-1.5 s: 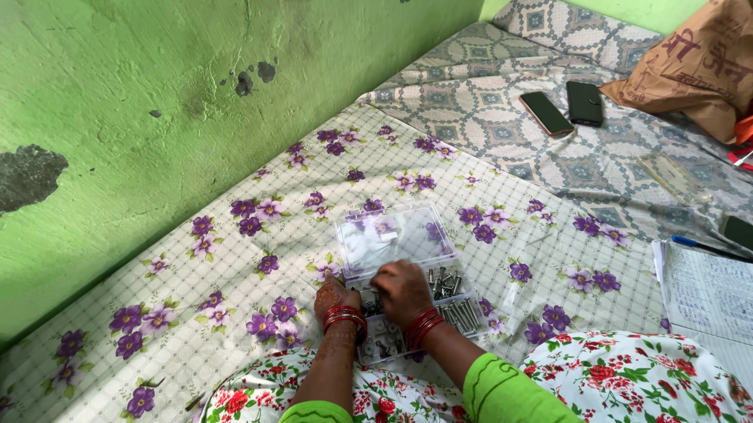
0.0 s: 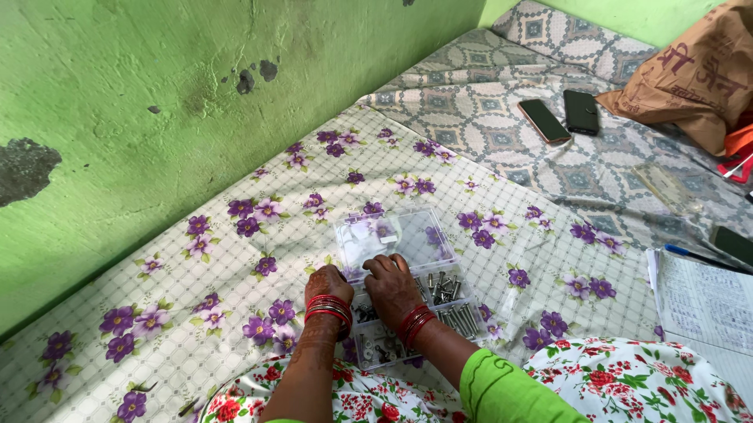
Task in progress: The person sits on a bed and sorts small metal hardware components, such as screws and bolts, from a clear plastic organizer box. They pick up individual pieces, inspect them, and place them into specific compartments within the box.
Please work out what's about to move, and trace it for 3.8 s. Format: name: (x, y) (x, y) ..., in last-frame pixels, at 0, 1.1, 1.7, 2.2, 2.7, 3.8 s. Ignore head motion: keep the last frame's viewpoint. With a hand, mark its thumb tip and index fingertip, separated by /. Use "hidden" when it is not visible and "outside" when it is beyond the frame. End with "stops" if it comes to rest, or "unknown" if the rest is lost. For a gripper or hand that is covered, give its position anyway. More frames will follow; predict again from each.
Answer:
right hand: (372, 284)/(370, 284) (361, 287)/(358, 281) (362, 288)/(359, 282) (367, 311)/(358, 300) (377, 300)/(369, 287) (375, 292)/(374, 295)

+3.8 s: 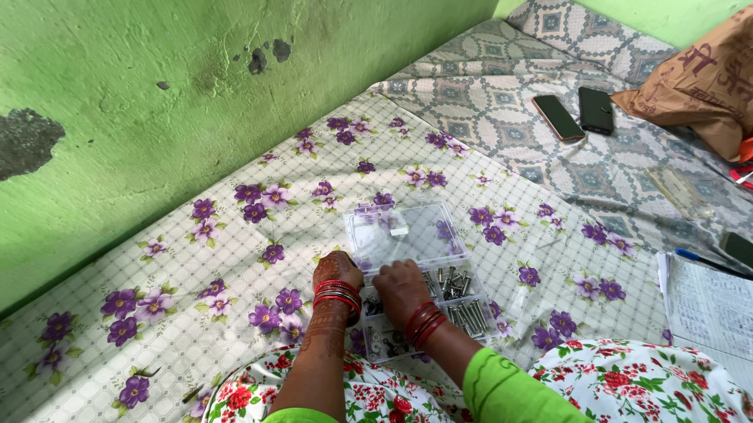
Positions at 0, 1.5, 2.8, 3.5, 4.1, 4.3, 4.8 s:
right hand: (383, 287)/(382, 289) (374, 283)/(374, 282) (390, 271)/(392, 274) (382, 280)/(379, 276) (389, 293)/(379, 285) (390, 299)/(377, 290) (387, 286)/(387, 281)

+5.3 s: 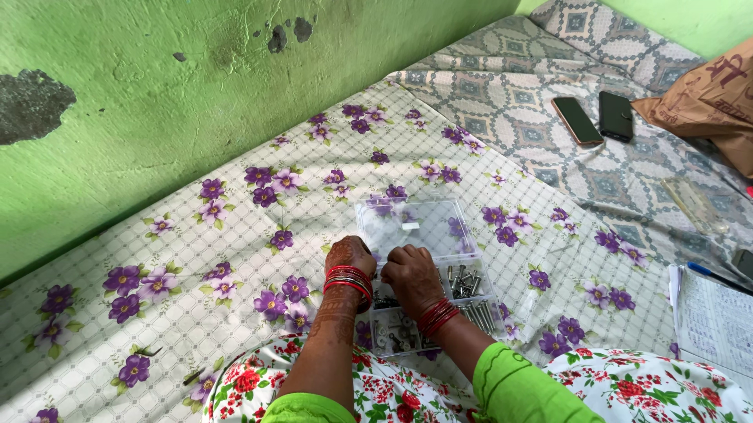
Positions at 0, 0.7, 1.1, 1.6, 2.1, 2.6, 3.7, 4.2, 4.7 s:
clear plastic organizer box: (426, 269) (426, 269) (426, 269) (426, 269) (426, 269) (426, 269) (425, 269) (424, 258) (422, 253)
right hand: (384, 275)/(387, 276) (386, 275)/(384, 276) (385, 271)/(389, 273) (406, 268)/(409, 270) (403, 283)/(401, 284) (402, 287)/(400, 284) (400, 276)/(393, 273) (399, 267)/(394, 263) (400, 255)/(394, 251)

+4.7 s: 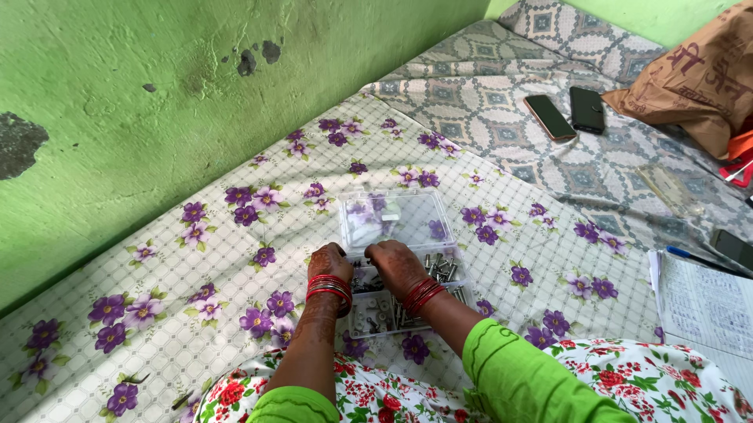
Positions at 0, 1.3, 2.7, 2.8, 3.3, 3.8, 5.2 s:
left hand: (342, 259)/(340, 255) (354, 263)/(362, 254) (355, 272)/(357, 263) (348, 277)/(354, 274) (356, 286)/(359, 280) (364, 286)/(362, 275) (362, 284)/(364, 281)
right hand: (379, 260)/(372, 256) (375, 252)/(374, 250) (393, 268)/(385, 265) (392, 267)/(384, 265) (390, 272)/(383, 274) (378, 270)/(376, 270) (380, 263)/(375, 259)

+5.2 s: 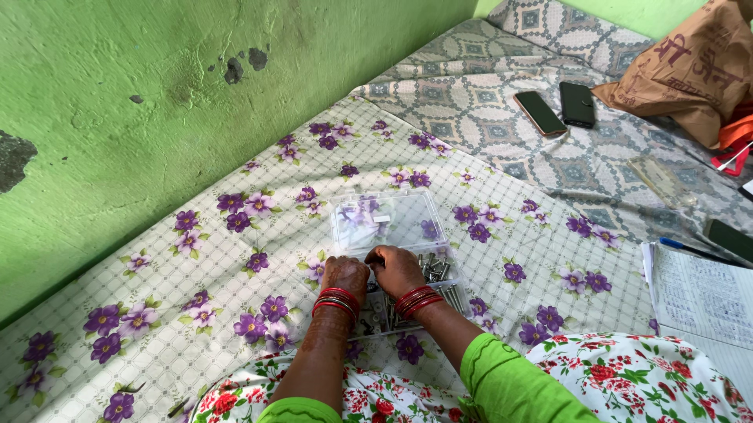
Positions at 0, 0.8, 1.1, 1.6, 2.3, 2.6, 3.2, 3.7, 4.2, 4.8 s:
left hand: (357, 285)/(359, 282) (361, 282)/(362, 280) (360, 281)/(362, 277) (358, 282)/(362, 275) (360, 282)/(363, 277) (359, 284)/(363, 277) (346, 267)/(347, 262) (352, 267)/(357, 248) (369, 268)/(368, 244) (368, 269)/(367, 239)

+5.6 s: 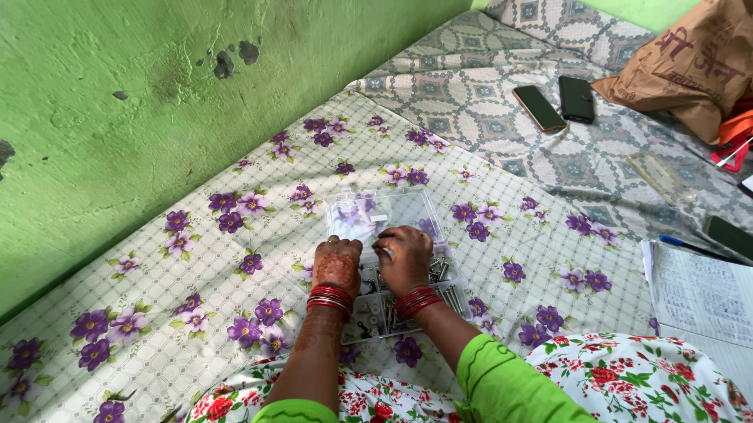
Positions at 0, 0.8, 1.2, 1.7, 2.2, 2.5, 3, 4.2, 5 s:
left hand: (350, 266)/(356, 254) (344, 276)/(347, 272) (343, 279)/(347, 276) (355, 269)/(354, 266) (347, 254)/(343, 251) (351, 254)/(346, 252) (353, 257)/(349, 255) (353, 257)/(351, 253) (355, 258)/(357, 254)
right hand: (376, 251)/(374, 248) (371, 277)/(369, 280) (371, 278)/(369, 282) (365, 271)/(364, 268) (379, 258)/(373, 264) (380, 272)/(376, 278) (390, 280)/(365, 276) (364, 263)/(360, 251) (369, 262)/(369, 255)

